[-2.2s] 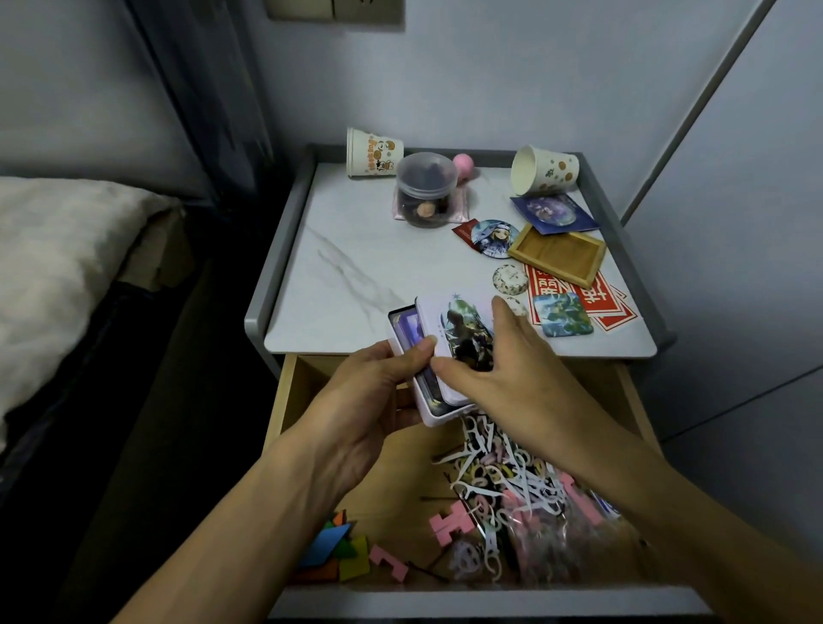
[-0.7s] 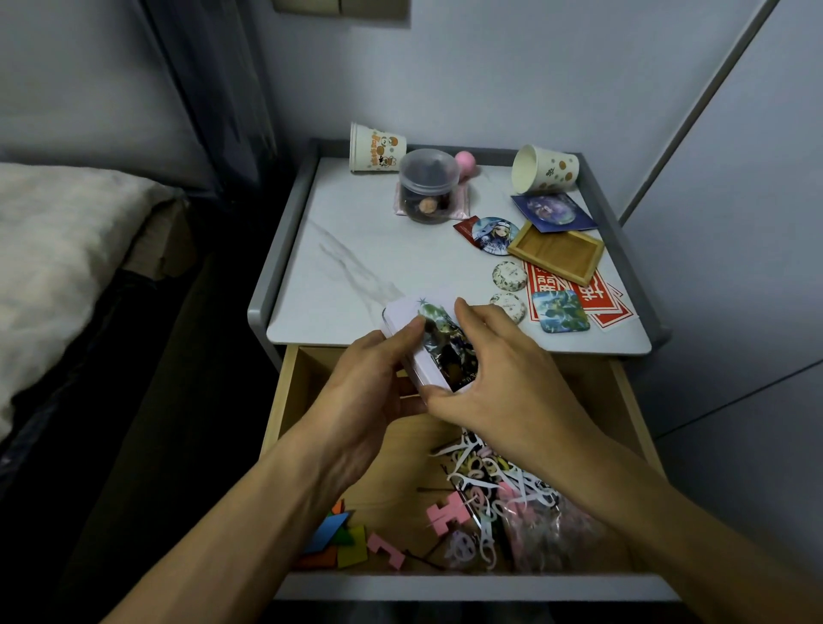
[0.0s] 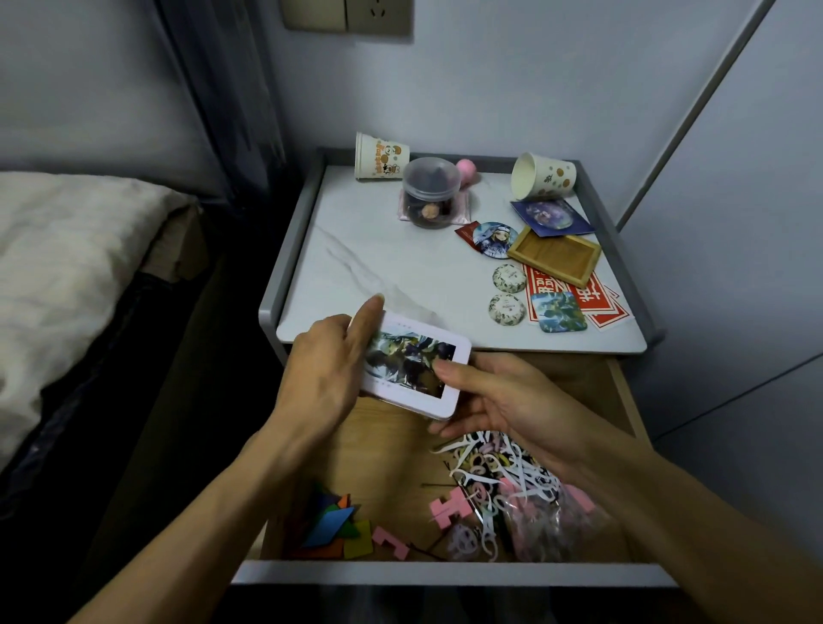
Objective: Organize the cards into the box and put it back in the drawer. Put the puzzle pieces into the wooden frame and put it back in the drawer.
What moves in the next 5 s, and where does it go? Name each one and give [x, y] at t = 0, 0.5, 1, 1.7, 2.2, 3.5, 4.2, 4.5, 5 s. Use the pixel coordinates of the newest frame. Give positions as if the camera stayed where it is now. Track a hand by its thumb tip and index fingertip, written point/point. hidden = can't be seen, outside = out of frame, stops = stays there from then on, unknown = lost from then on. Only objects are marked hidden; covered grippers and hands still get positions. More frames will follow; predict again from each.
white tin card box: [408, 373] [370, 399] [356, 404] stops
tin lid with picture: [409, 363] [373, 389] [357, 395] stops
square wooden puzzle frame: [554, 255] [554, 255] [554, 255] [554, 255] [543, 251] [403, 301] [275, 304] [281, 307] [287, 304]
blue parallelogram piece: [328, 526] [328, 526] [328, 526] [328, 526] [328, 526] [328, 526] [328, 526] [328, 526] [342, 458]
left hand: [384, 294]/[374, 356] [339, 340]/[344, 382] [288, 407]/[289, 406] [286, 401]/[277, 397] [425, 319]/[421, 326] [392, 317]/[391, 319] [273, 307]/[256, 297] [272, 306]/[249, 301] [278, 306]/[259, 301]
right hand: [434, 367]/[419, 374] [402, 401]/[395, 412] [377, 400]/[385, 405] [371, 396]/[378, 401] [544, 270]/[552, 261] [407, 372]/[416, 332] [346, 469]/[337, 454] [331, 517]/[300, 477] [338, 479]/[336, 452]

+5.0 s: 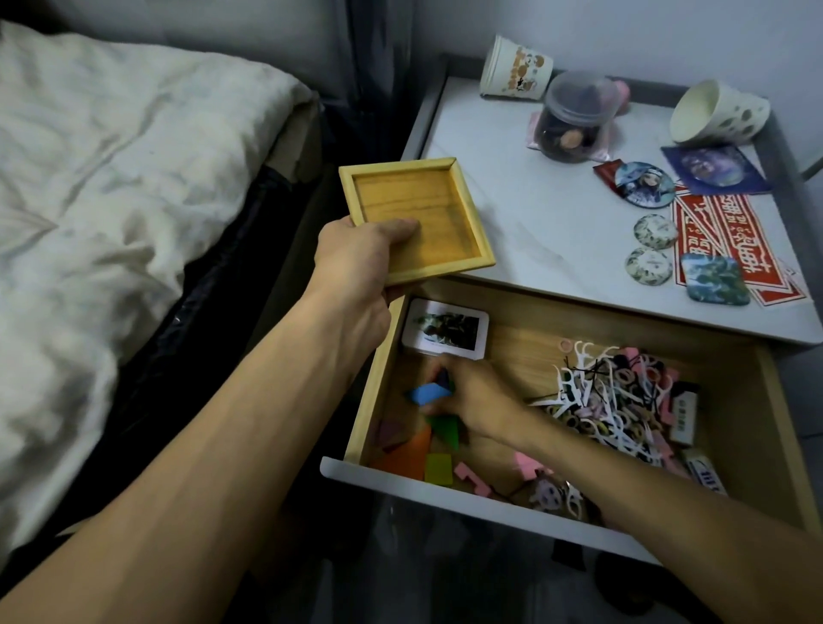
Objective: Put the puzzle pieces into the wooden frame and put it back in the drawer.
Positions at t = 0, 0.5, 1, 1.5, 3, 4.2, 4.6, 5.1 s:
square wooden puzzle frame: [417, 220] [413, 219] [415, 223] [447, 231] [555, 303] [459, 231] [405, 203] [409, 201]
large orange triangle piece: [408, 455] [408, 455] [403, 454] [537, 335] [549, 330] [428, 241] [375, 216] [379, 213]
large green triangle piece: [445, 430] [446, 454] [432, 462] [628, 354] [630, 324] [500, 255] [432, 218] [435, 218]
blue parallelogram piece: [431, 391] [412, 383] stops
small purple triangle piece: [444, 377] [443, 385] [443, 393] [443, 393] [443, 393] [443, 393] [443, 393] [428, 409]
left hand: [414, 219]/[395, 209] [413, 217]/[391, 209] [413, 221]/[389, 211] [432, 223]/[427, 211] [540, 338]/[542, 296] [468, 250]/[440, 222] [419, 218]/[405, 204] [421, 220]/[402, 203]
right hand: [426, 409]/[426, 384] [418, 445]/[406, 425] [414, 446]/[422, 437] [554, 341]/[555, 330] [571, 290]/[577, 278] [555, 270]/[522, 292] [448, 386]/[427, 378] [423, 399]/[417, 408]

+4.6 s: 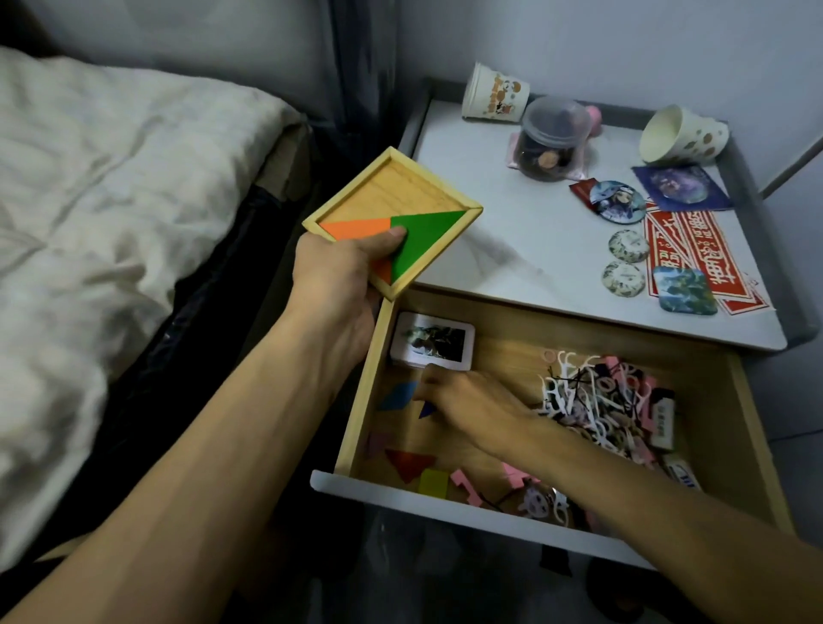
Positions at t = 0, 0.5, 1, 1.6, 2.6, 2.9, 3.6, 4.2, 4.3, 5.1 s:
square wooden puzzle frame: [392, 221] [397, 219] [403, 219] [404, 224] [419, 234] [476, 287] [505, 340] [496, 332] stops
large orange triangle piece: [364, 234] [368, 231] [373, 230] [376, 234] [387, 241] [441, 274] [469, 313] [460, 302] stops
large green triangle piece: [418, 237] [422, 235] [427, 235] [429, 241] [440, 255] [481, 319] [500, 372] [487, 362] stops
small purple triangle piece: [427, 409] [417, 420] hidden hidden [492, 404] [580, 285] [554, 307] [533, 345] [534, 348] [532, 370]
yellow square piece: [433, 482] [433, 482] hidden hidden [475, 417] [543, 298] [525, 324] [512, 315] [510, 314] [519, 338]
left hand: [406, 236]/[393, 222] [408, 237]/[389, 221] [409, 232]/[391, 222] [409, 237]/[391, 225] [423, 247]/[400, 224] [473, 298]/[463, 265] [514, 331]/[508, 314] [502, 327]/[500, 312] stops
right hand: [437, 398]/[416, 390] [412, 411]/[407, 420] [435, 465]/[410, 465] [449, 459]/[421, 457] [478, 417]/[472, 400] [549, 299]/[541, 280] [527, 306]/[523, 296] [523, 358]/[510, 335] [520, 362]/[507, 337] [520, 328]/[508, 311]

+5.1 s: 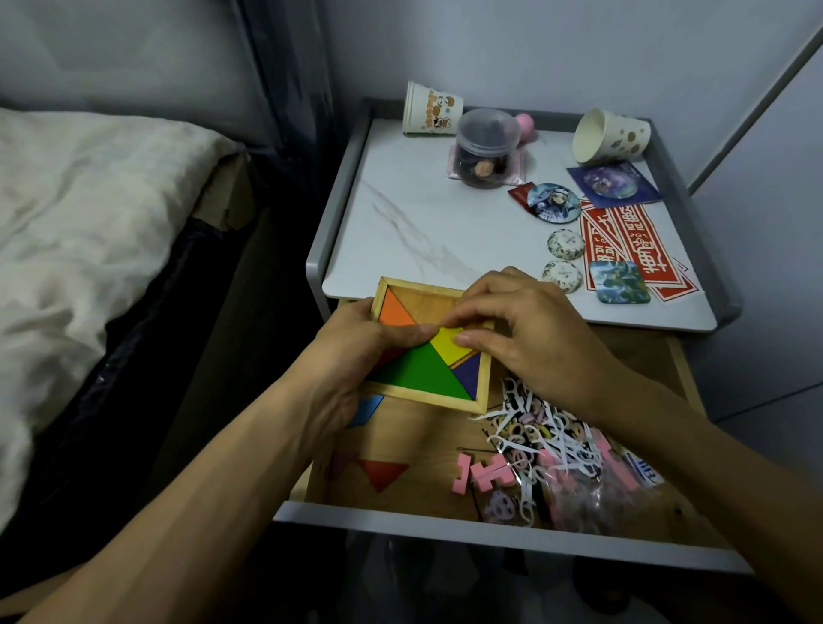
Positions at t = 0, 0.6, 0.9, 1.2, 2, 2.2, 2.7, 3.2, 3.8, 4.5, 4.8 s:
square wooden puzzle frame: [430, 344] [326, 260] [309, 248] [313, 242] [321, 246] [320, 246] [327, 250] [331, 253] [436, 335] [468, 372] [460, 365]
large orange triangle piece: [395, 316] [280, 259] [259, 250] [262, 244] [269, 246] [267, 244] [274, 247] [279, 249] [401, 309] [437, 367] [428, 361]
large green triangle piece: [422, 372] [340, 285] [327, 271] [333, 267] [338, 271] [338, 271] [343, 275] [345, 280] [429, 368] [460, 401] [452, 394]
blue parallelogram piece: [365, 410] [365, 410] hidden hidden hidden hidden [381, 404] [389, 428] [471, 303] [461, 329] [460, 324]
small purple triangle piece: [468, 374] [376, 261] [361, 244] [366, 240] [372, 246] [371, 245] [377, 250] [380, 256] [473, 370] [510, 411] [503, 402]
yellow square piece: [451, 345] [348, 248] [330, 234] [335, 229] [342, 234] [342, 233] [349, 237] [352, 242] [461, 340] [496, 377] [489, 368]
small pink triangle piece: [341, 462] [341, 462] [345, 452] [349, 442] [360, 415] [364, 422] [389, 412] [394, 427] [494, 292] [479, 315] [479, 306]
left hand: [435, 336]/[432, 317] [326, 251]/[312, 244] [308, 238]/[295, 233] [311, 233]/[297, 230] [317, 236]/[300, 235] [316, 235]/[299, 235] [325, 242]/[311, 240] [327, 246]/[312, 242] [436, 330]/[431, 307] [458, 330]/[461, 323] [458, 324]/[459, 325]
right hand: [454, 334]/[441, 319] [412, 407]/[407, 401] [347, 442]/[348, 422] [358, 438]/[352, 434] [358, 402]/[363, 413] [364, 410]/[365, 420] [392, 398]/[370, 382] [390, 417]/[384, 417] [487, 304]/[480, 285] [470, 315]/[472, 315] [468, 305]/[469, 304]

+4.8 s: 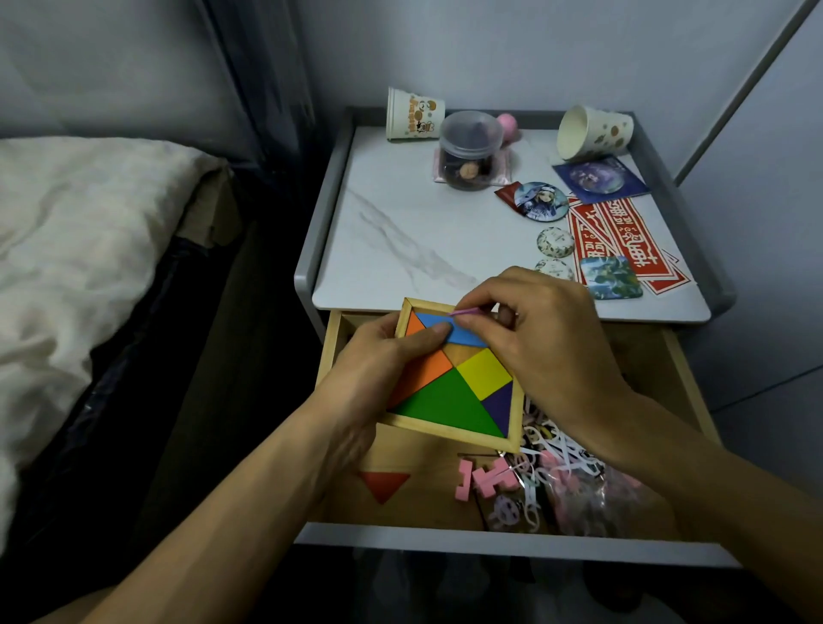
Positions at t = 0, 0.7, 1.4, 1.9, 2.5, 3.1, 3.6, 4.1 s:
square wooden puzzle frame: [454, 372] [448, 367] [339, 285] [320, 276] [326, 283] [401, 331] [419, 347] [432, 356]
large orange triangle piece: [422, 369] [415, 367] [288, 286] [268, 280] [292, 297] [373, 343] [385, 338] [399, 346]
large green triangle piece: [447, 401] [443, 399] [348, 308] [331, 297] [340, 305] [409, 363] [425, 382] [432, 393]
blue parallelogram piece: [453, 329] [432, 322] [299, 265] [277, 257] [284, 264] [372, 297] [403, 307] [418, 315]
small purple triangle piece: [499, 407] [494, 399] [385, 278] [367, 264] [374, 274] [450, 341] [463, 371] [474, 388]
yellow square piece: [484, 373] [475, 371] [358, 270] [338, 258] [345, 267] [424, 322] [446, 345] [458, 359]
small pink triangle piece: [468, 311] [440, 346] [321, 269] hidden hidden [398, 314] [426, 330] [438, 341]
red triangle piece: [383, 484] [383, 484] [383, 484] [372, 486] [391, 443] [431, 376] [476, 301] [469, 316]
left hand: [449, 330]/[451, 330] [432, 323]/[440, 331] [345, 273]/[323, 269] [321, 255]/[300, 259] [327, 261]/[304, 266] [393, 304]/[387, 307] [414, 308]/[401, 304] [428, 316]/[420, 310]
right hand: [458, 311]/[459, 310] [451, 339]/[442, 335] [432, 373]/[426, 376] [383, 472]/[365, 453] [394, 443]/[383, 440] [479, 298]/[453, 280] [470, 298]/[467, 280] [466, 299]/[474, 292]

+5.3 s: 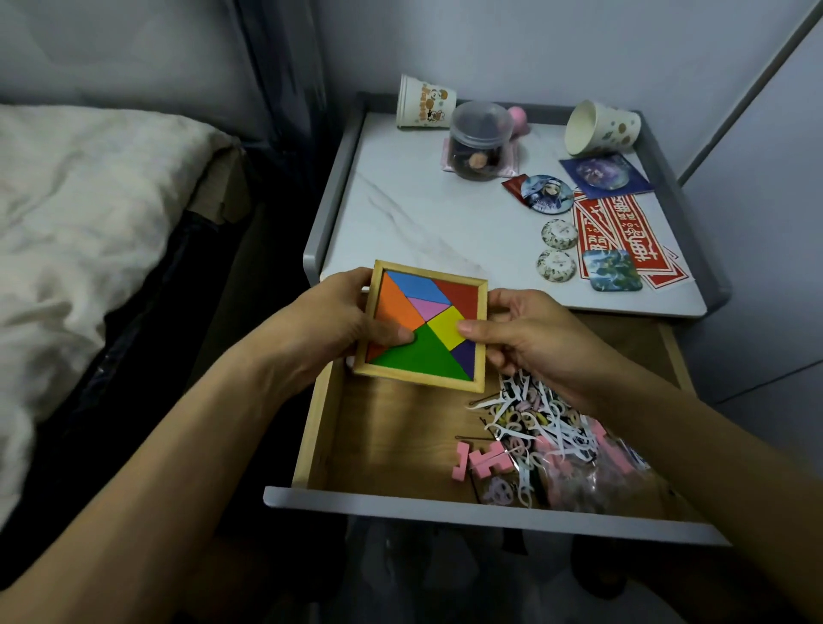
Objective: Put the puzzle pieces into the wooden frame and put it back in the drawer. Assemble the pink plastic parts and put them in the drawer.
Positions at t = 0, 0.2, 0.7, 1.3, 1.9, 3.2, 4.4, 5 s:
square wooden puzzle frame: [424, 324] [416, 374] [381, 418] stops
large orange triangle piece: [392, 313] [385, 367] [356, 414] stops
large green triangle piece: [422, 354] [412, 403] [372, 440] [387, 440] stops
blue parallelogram piece: [418, 287] [410, 339] [375, 389] stops
small purple triangle piece: [465, 356] [454, 404] [409, 438] [408, 435] [408, 435] [408, 435] hidden hidden
yellow square piece: [449, 327] [438, 377] [398, 416] [398, 416] [398, 416] [398, 416] [398, 416] hidden
small pink triangle piece: [428, 309] [420, 359] [383, 404] [383, 405] [383, 405] [383, 405] [383, 405] hidden
red triangle piece: [462, 297] [448, 348] [407, 392] stops
pink plastic block piece: hidden hidden hidden hidden hidden [599, 423] [595, 395] [583, 396]
long pink plastic piece: hidden hidden hidden hidden [558, 460] [558, 460] [558, 460] [543, 424]
left hand: [418, 340]/[408, 301] [382, 320]/[356, 293] [383, 370]/[358, 339] [389, 363]/[379, 326] [471, 466]/[471, 425] [550, 439]/[561, 435] [540, 434]/[553, 431] [524, 405]/[537, 406]
right hand: [457, 329]/[455, 320] [444, 386]/[443, 380] [406, 415]/[410, 414] [443, 396]/[462, 411] [600, 377]/[593, 363] [603, 427]/[595, 413] [585, 396]/[589, 383] [567, 399]/[547, 387]

